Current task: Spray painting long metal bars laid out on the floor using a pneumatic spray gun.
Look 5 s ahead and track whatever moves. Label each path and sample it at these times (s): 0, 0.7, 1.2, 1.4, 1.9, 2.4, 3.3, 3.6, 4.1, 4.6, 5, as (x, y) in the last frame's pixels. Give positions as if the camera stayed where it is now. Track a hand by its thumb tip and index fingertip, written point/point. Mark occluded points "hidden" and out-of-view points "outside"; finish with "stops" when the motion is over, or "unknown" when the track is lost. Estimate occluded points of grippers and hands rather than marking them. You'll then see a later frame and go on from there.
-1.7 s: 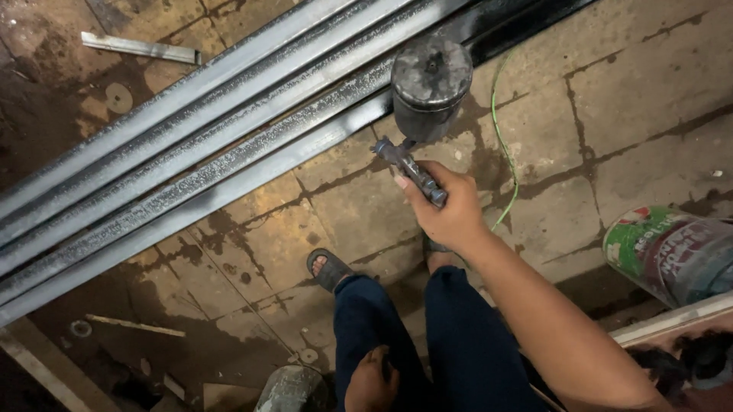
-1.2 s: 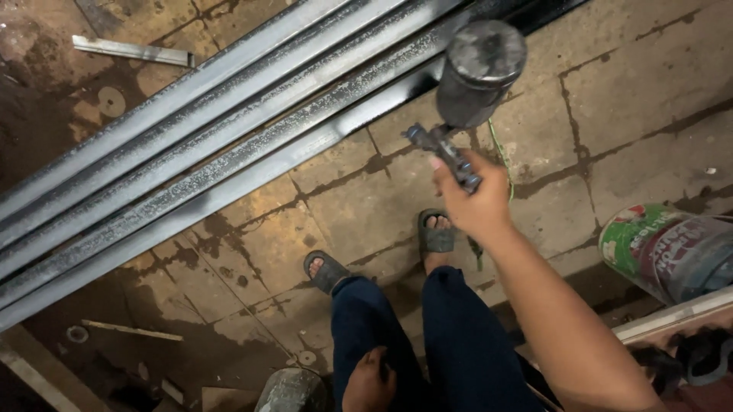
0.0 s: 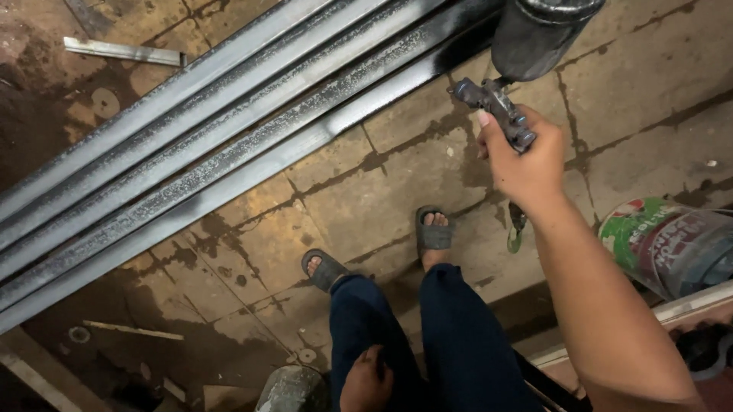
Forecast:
pneumatic spray gun with metal paint cup: (513, 76) (440, 105) (408, 118) (421, 112) (466, 91) (514, 76) (485, 83) (452, 92) (407, 111) (418, 106) (453, 93)
right hand: (484, 113)/(487, 143) (417, 157)/(426, 174) (392, 172)/(401, 179) (399, 164)/(411, 178) (435, 129)/(439, 150) (489, 102)/(492, 125) (464, 113)/(476, 140) (431, 136)/(438, 153) (390, 161)/(398, 170) (402, 148)/(410, 162) (435, 127)/(444, 146)

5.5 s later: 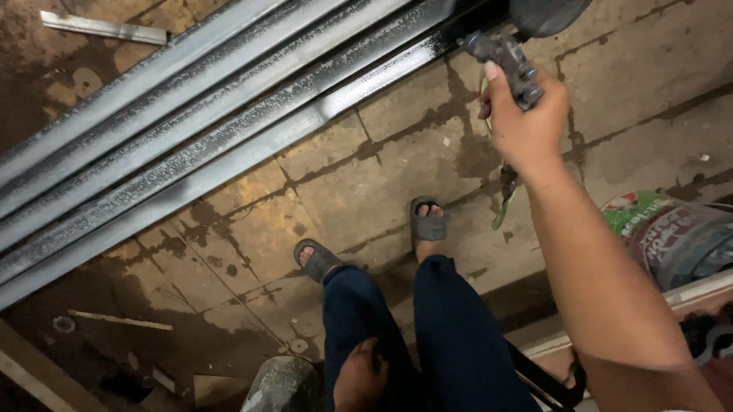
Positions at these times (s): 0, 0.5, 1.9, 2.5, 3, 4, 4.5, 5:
pneumatic spray gun with metal paint cup: (515, 50) (528, 38) (391, 91) (408, 83) (458, 62) (549, 17) (513, 31) (459, 60)
right hand: (492, 65)/(490, 94) (511, 50)/(509, 75) (374, 139)/(385, 154) (388, 129)/(393, 139) (432, 98)/(437, 118) (539, 22)/(539, 54) (496, 41)/(499, 66) (444, 78)/(456, 101)

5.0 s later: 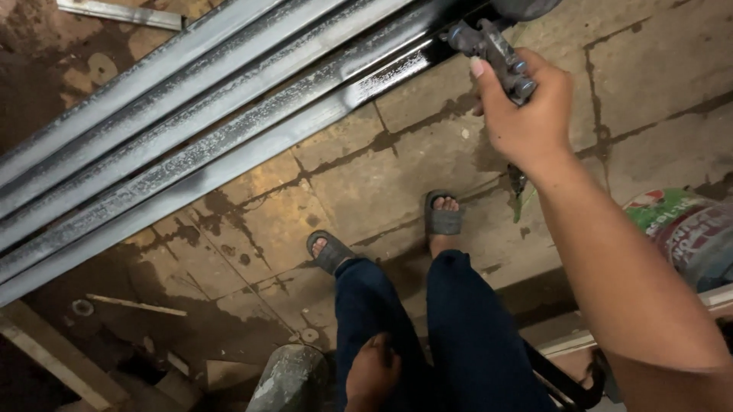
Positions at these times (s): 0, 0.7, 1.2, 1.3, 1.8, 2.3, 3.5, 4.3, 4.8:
pneumatic spray gun with metal paint cup: (495, 46) (420, 73) (412, 81) (418, 78) (461, 64) (518, 41) (553, 18) (472, 61) (425, 70)
right hand: (477, 65)/(489, 90) (407, 105)/(418, 120) (402, 110)/(414, 130) (406, 108)/(412, 111) (444, 87)/(452, 109) (499, 60)/(508, 90) (533, 28)/(535, 64) (452, 89)/(461, 112) (411, 119)/(418, 128)

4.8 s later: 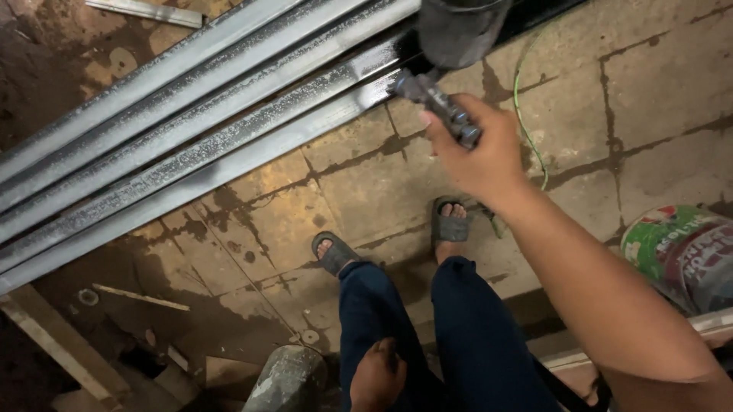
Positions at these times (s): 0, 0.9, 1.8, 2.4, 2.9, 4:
pneumatic spray gun with metal paint cup: (442, 71) (547, 36) (618, 19) (576, 22) (513, 40) (425, 59)
right hand: (425, 120)/(432, 129) (528, 49)/(528, 82) (598, 13)/(589, 27) (555, 19)/(556, 45) (496, 54)/(508, 86) (407, 111)/(413, 124)

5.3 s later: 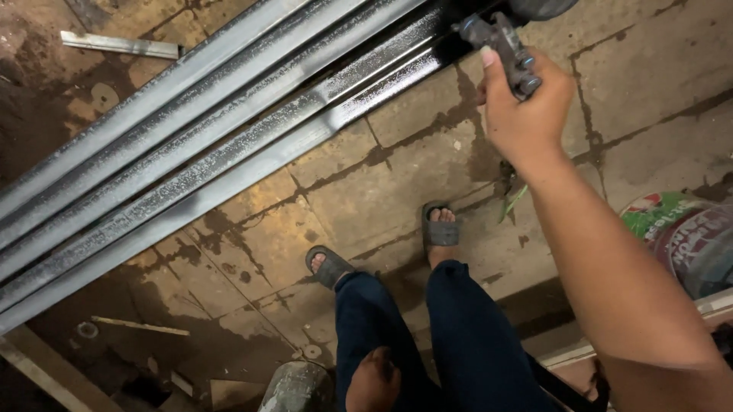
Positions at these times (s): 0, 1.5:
pneumatic spray gun with metal paint cup: (506, 41) (427, 75)
right hand: (487, 52)/(490, 85) (410, 100)/(429, 127)

